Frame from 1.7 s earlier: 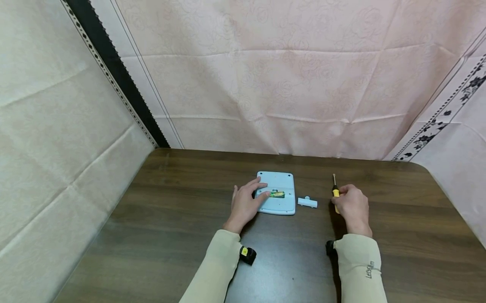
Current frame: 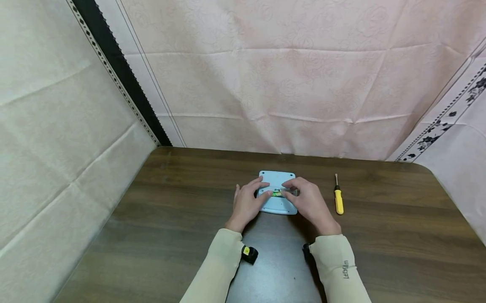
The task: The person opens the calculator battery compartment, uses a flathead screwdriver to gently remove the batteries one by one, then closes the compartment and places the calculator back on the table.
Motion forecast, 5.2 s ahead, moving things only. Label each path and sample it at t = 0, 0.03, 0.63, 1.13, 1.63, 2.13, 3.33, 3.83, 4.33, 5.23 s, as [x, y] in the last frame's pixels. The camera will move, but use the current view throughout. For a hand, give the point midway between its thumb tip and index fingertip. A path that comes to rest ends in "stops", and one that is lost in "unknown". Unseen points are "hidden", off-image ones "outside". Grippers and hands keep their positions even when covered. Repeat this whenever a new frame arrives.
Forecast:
green battery: [277, 194] [277, 194] [278, 195] [278, 195] [278, 194] [278, 194] [281, 190] [290, 185] [298, 179] [305, 185]
right hand: [281, 191] [281, 191] [278, 194] [277, 195] [276, 195] [275, 195] [282, 190] [290, 185] [299, 179] [305, 185]

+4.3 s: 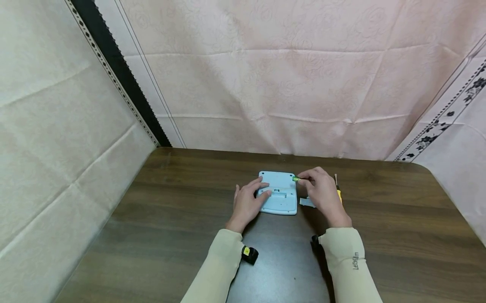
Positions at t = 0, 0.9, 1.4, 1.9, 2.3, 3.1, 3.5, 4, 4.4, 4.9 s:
green battery: [298, 179] [305, 185] [305, 186] [306, 185] [305, 186] [305, 185] [309, 186] stops
right hand: [298, 179] [304, 185] [305, 186] [305, 186] [305, 185] [306, 185] [309, 183] [307, 196] [308, 201] [308, 200]

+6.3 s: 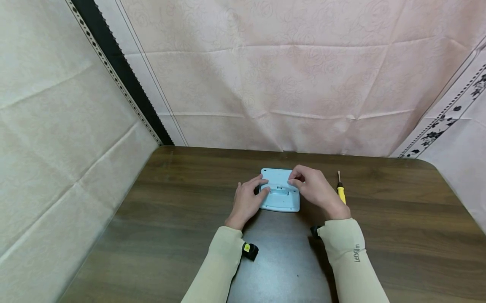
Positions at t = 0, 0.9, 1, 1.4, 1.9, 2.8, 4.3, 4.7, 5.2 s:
light blue battery cover: [291, 182] [280, 191] [279, 191] [279, 191] [278, 191] [278, 190] [279, 190] [279, 190] [279, 184]
right hand: [289, 182] [279, 187] [279, 187] [279, 187] [279, 185] [280, 186] [294, 188] [292, 186] [291, 179]

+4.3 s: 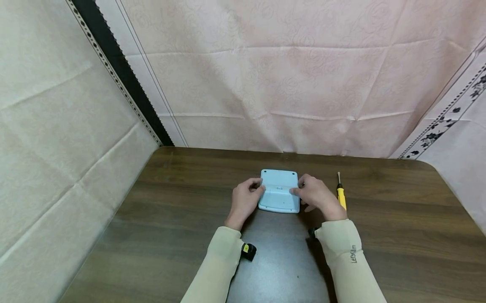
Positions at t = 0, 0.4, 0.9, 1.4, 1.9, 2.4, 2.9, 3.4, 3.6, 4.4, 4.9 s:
light blue calculator: [279, 191] [279, 191] [279, 186] [281, 183] [280, 180] [281, 174] [279, 179] [278, 180] [278, 181] [277, 188] [276, 189]
left hand: [262, 183] [261, 184] [260, 185] [260, 179] [258, 177] [259, 172] [258, 170] [256, 173] [256, 174] [257, 180] [256, 181]
right hand: [294, 189] [293, 186] [291, 180] [297, 176] [297, 177] [298, 172] [296, 171] [296, 173] [296, 173] [294, 180] [293, 181]

